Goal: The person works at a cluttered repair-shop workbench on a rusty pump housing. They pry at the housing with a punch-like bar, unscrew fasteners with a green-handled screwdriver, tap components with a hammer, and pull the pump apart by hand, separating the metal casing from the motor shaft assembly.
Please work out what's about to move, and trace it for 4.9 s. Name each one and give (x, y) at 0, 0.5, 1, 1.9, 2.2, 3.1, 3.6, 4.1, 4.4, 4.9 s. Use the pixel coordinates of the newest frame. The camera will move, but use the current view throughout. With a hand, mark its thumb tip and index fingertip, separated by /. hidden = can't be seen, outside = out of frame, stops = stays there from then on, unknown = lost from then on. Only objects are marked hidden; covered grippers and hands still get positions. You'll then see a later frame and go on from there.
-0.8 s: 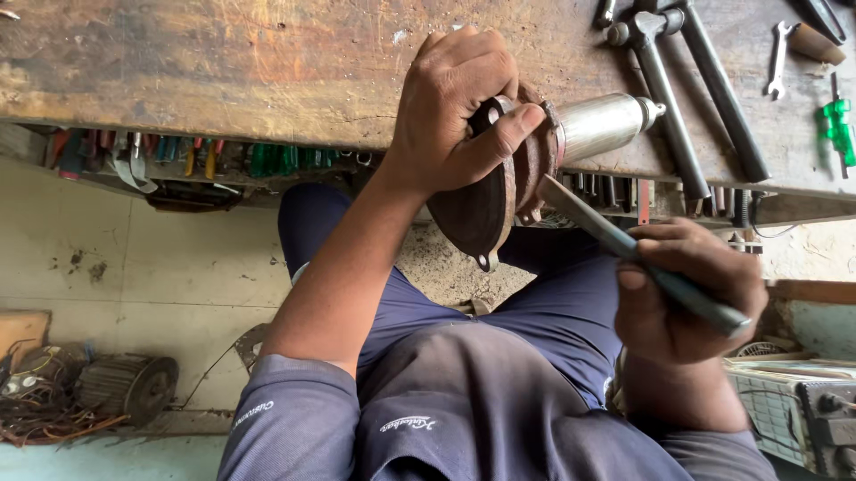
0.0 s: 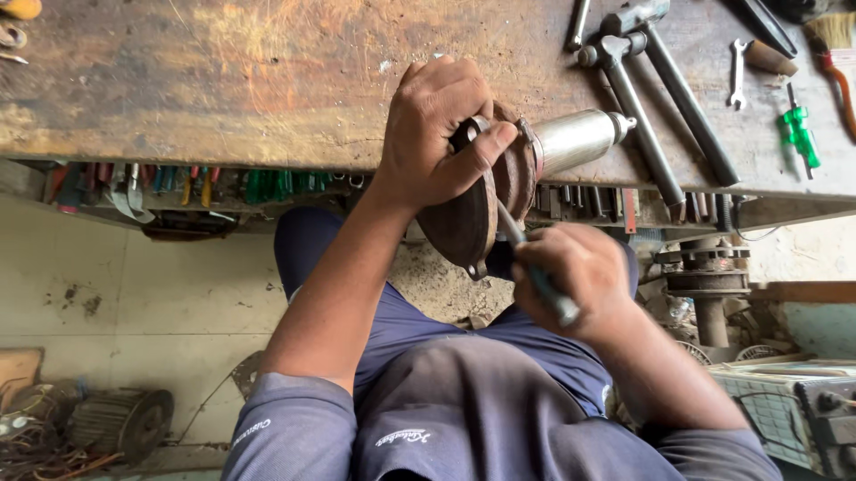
rusty pump housing with rotor shaft: (508, 171) (503, 170) (487, 127) (484, 121) (482, 126) stops
steel chisel bar: (535, 267) (561, 263) (621, 192) (585, 50) (544, 41) (546, 41) (546, 36) (529, 42) (537, 44) (538, 44)
left hand: (504, 132)/(470, 129) (496, 129)/(460, 130) (450, 5)/(465, 14) (449, 1)/(436, 43) (449, 9)/(432, 47) (446, 15)/(435, 45) (447, 16)/(423, 52) (443, 17)/(444, 46) (442, 17)/(428, 50) (446, 17)/(430, 53)
right hand: (523, 270)/(535, 258) (554, 273)/(579, 262) (619, 199)/(640, 177) (552, 37)/(571, 28) (540, 42)/(553, 34) (538, 34)/(552, 34) (543, 20)/(557, 27) outside/(552, 29) (546, 33)/(555, 34) (533, 35)/(545, 38)

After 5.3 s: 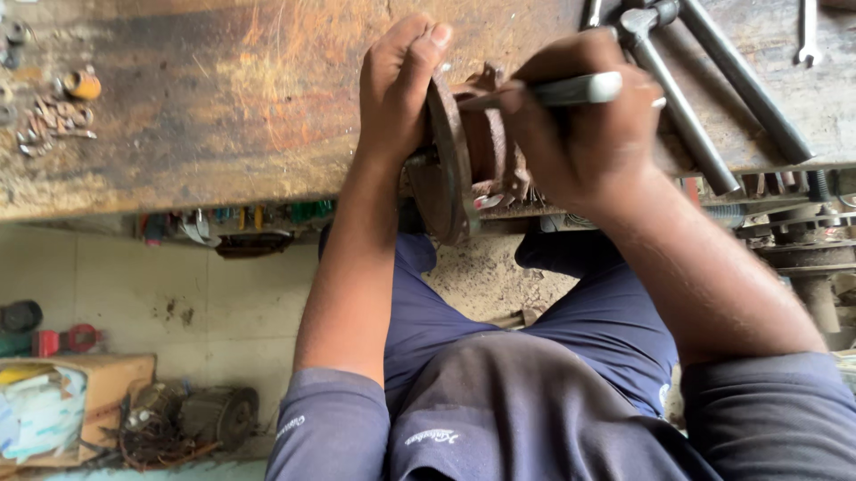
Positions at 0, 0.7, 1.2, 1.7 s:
steel chisel bar: (538, 95) (532, 123) (509, 80) (498, 91)
left hand: (436, 36)/(425, 71) (442, 32)/(430, 67) (438, 32)/(449, 38) (442, 29)/(438, 56)
right hand: (496, 86)/(520, 77) (491, 118)/(512, 106) (485, 100)/(502, 91) (483, 91)/(504, 74)

